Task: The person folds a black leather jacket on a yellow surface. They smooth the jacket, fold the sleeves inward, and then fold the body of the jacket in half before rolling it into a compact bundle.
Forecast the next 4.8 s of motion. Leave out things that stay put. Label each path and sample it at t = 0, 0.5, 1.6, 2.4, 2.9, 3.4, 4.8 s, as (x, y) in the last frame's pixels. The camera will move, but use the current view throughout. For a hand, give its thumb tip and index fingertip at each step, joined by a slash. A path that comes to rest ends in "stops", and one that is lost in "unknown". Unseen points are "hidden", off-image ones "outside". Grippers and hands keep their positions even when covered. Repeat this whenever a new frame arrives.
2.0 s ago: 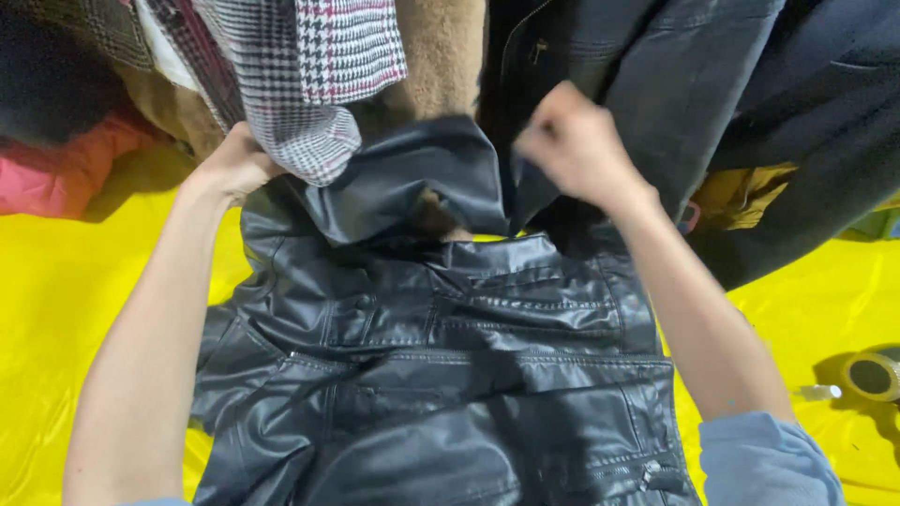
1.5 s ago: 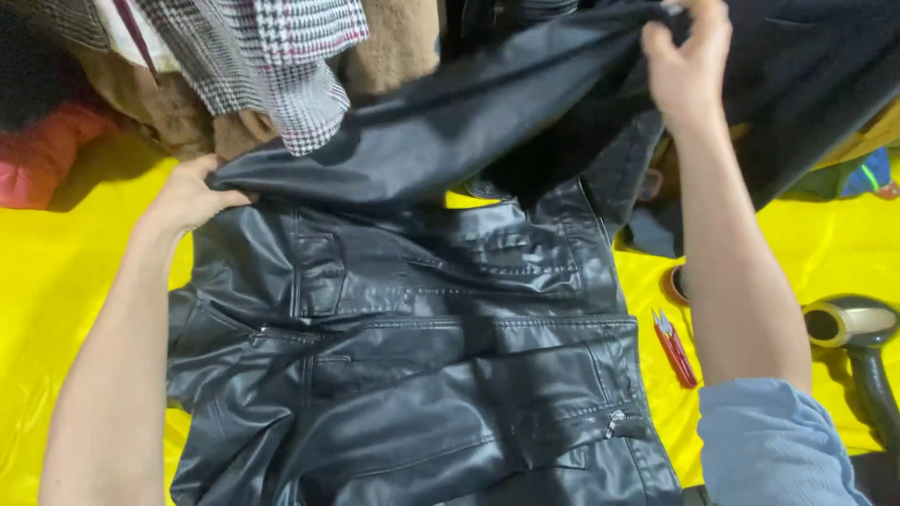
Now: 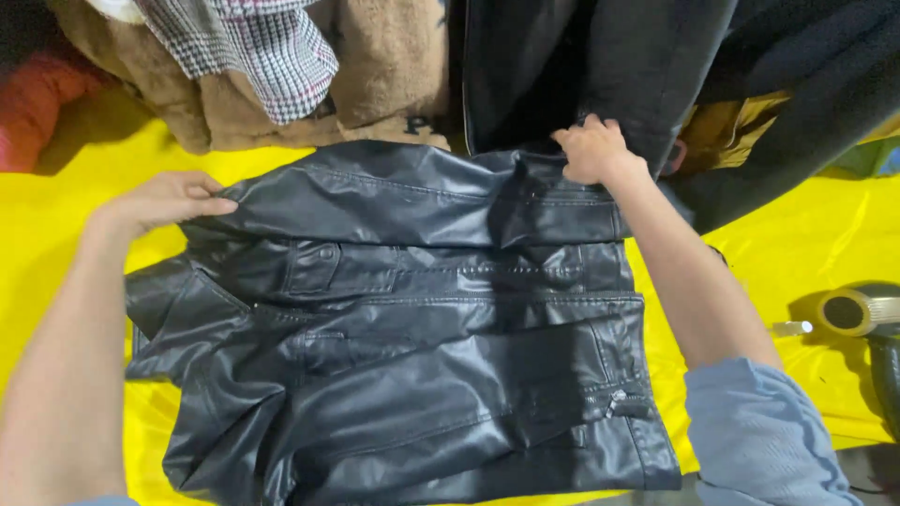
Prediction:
black leather jacket: (401, 309) (400, 339) (397, 425) (369, 328) (364, 342) (356, 327) (365, 334)
left hand: (241, 206)/(230, 196) (171, 261)/(151, 240) (250, 388)/(246, 331) (239, 279)/(197, 204) (386, 319)/(367, 281) (543, 291)/(524, 255) (545, 225)/(526, 239)
right hand: (568, 166)/(550, 141) (666, 232)/(674, 213) (590, 343)/(588, 306) (545, 258)/(550, 197) (563, 284)/(575, 252) (614, 303)/(637, 310) (604, 280)/(621, 271)

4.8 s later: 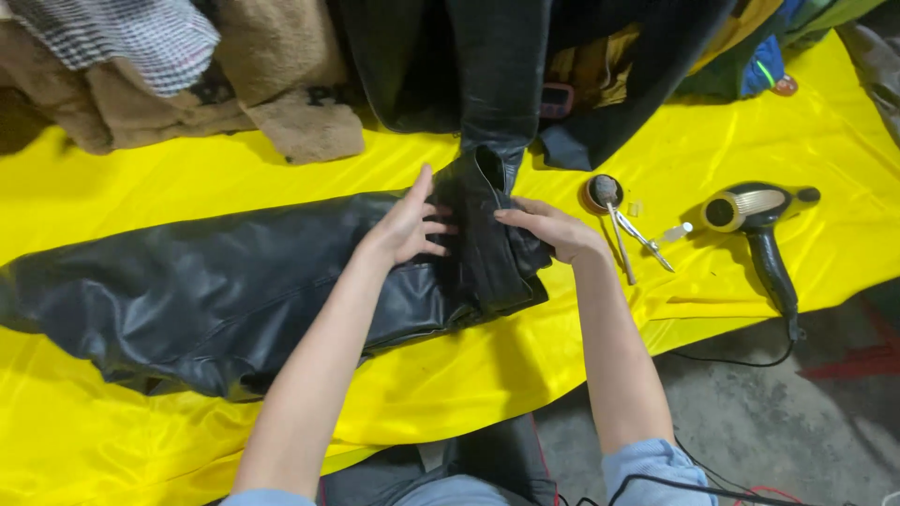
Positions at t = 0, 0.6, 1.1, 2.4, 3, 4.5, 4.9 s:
black leather jacket: (281, 288) (211, 297) (245, 294) (306, 296) (319, 285) (312, 276) (280, 284)
left hand: (429, 158)/(431, 186) (363, 204)/(370, 179) (379, 230)/(383, 197) (277, 218)/(280, 192) (90, 246)/(109, 265) (308, 234)/(297, 235) (246, 220)/(255, 220)
right hand: (489, 200)/(517, 200) (329, 278)/(352, 252) (364, 277)/(389, 238) (352, 265)/(370, 209) (162, 343)/(192, 282) (286, 215)/(292, 214) (189, 301)/(205, 274)

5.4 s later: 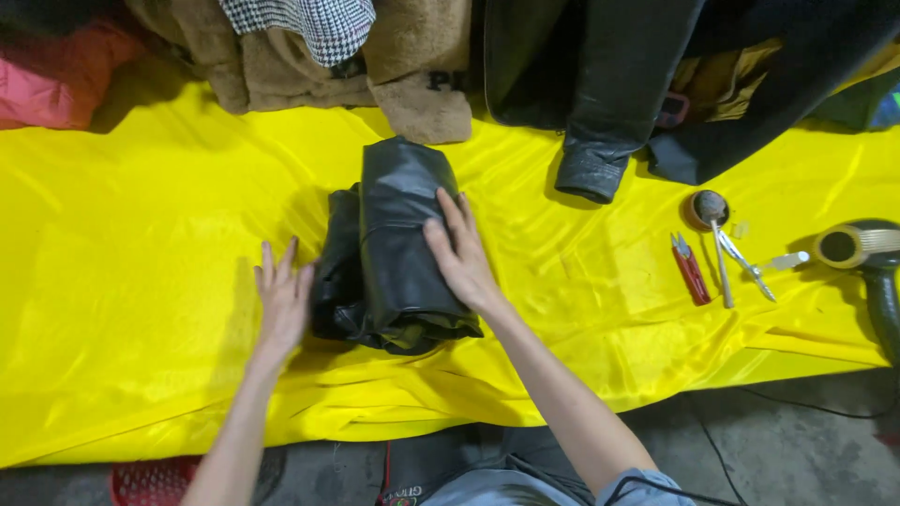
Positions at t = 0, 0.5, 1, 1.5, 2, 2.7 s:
black leather jacket: (398, 250) (399, 250) (380, 255) (380, 255) (378, 252) (142, 270)
left hand: (309, 267)/(312, 253) (392, 338)/(383, 280) (246, 209)/(227, 178) (326, 201)/(301, 201) (339, 213)/(330, 230) (83, 251)/(37, 209)
right hand: (427, 221)/(439, 185) (385, 252)/(394, 199) (323, 294)/(334, 231) (395, 266)/(438, 211) (400, 252)/(442, 220) (296, 334)/(280, 305)

